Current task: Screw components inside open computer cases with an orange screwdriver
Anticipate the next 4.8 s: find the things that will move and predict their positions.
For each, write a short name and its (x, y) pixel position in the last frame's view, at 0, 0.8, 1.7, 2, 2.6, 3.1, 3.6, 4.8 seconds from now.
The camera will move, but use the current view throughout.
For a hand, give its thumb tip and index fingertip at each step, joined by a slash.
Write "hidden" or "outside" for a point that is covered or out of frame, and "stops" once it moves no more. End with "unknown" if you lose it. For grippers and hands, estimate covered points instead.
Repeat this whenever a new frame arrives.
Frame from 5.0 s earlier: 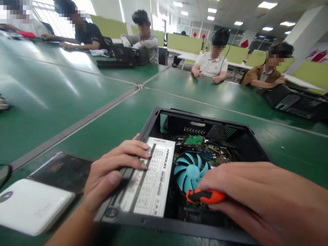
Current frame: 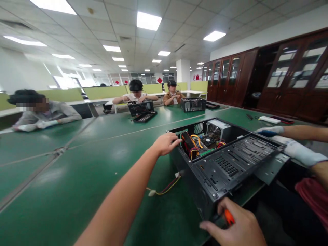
orange and black screwdriver: (229, 217) hidden (186, 116) (160, 127) (162, 150) (165, 154) (166, 154) (140, 168)
black computer case with black fan and red card: (223, 163) (186, 177) (167, 172) (165, 175) (162, 173) (156, 174) (155, 174) (151, 173)
left hand: (181, 144)/(181, 142) (186, 229)/(187, 171) (161, 187)/(159, 166) (156, 187)/(159, 173) (153, 189)/(159, 162) (87, 221)/(100, 208) (90, 220)/(100, 212) (91, 219)/(101, 213)

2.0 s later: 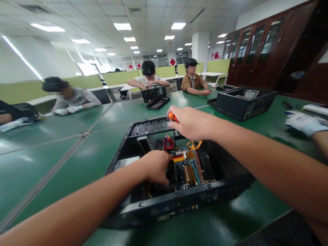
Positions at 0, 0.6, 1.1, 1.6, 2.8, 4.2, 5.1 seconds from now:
orange and black screwdriver: (173, 118) (175, 144) (178, 148) (180, 150) (150, 166) (150, 157) (173, 173)
black computer case with black fan and red card: (177, 171) (173, 169) (168, 171) (168, 172) (165, 173) (157, 177) (187, 171)
left hand: (168, 183)/(170, 167) (164, 186)/(171, 156) (97, 218)/(109, 205) (99, 218)/(110, 208) (99, 220)/(110, 212) (104, 220)/(111, 215) (170, 196)/(172, 179)
right hand: (169, 126)/(172, 122) (176, 144)/(172, 146) (176, 147)/(174, 148) (182, 152)/(175, 153) (153, 167)/(148, 169) (145, 163)/(151, 161) (233, 155)/(228, 153)

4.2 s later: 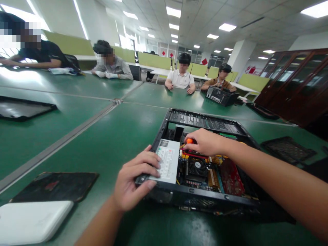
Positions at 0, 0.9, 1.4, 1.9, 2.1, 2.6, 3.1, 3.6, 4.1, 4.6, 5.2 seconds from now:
orange and black screwdriver: (189, 143) (208, 167) (222, 183) (116, 134) (128, 146) (196, 163) (194, 158) (196, 160) (196, 158) (201, 156) (193, 158)
black computer case with black fan and red card: (208, 164) (231, 173) (166, 150) outside outside outside stops
left hand: (155, 180)/(159, 179) (199, 186)/(200, 172) (177, 150)/(175, 136) (77, 100)/(54, 96) (106, 103)/(90, 94) (177, 160)/(176, 153) (183, 173)/(182, 166) (185, 176)/(183, 167) (184, 173)/(182, 166) (182, 169)/(182, 164) (181, 170)/(181, 165)
right hand: (184, 147)/(187, 147) (273, 176)/(263, 172) (209, 151)/(207, 142) (100, 115)/(102, 118) (107, 128)/(109, 131) (195, 153)/(192, 157) (191, 157)/(189, 154) (192, 160)/(191, 159) (193, 158)/(192, 162) (198, 156)/(194, 157) (192, 158)/(190, 161)

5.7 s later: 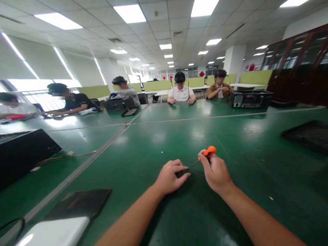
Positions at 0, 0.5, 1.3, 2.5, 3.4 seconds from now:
orange and black screwdriver: (204, 155) (202, 156) (201, 157) (206, 156) (197, 159)
right hand: (201, 155)/(198, 157) (197, 157)/(195, 160) (197, 158)/(196, 161) (199, 158)/(197, 157) (195, 161)/(195, 165)

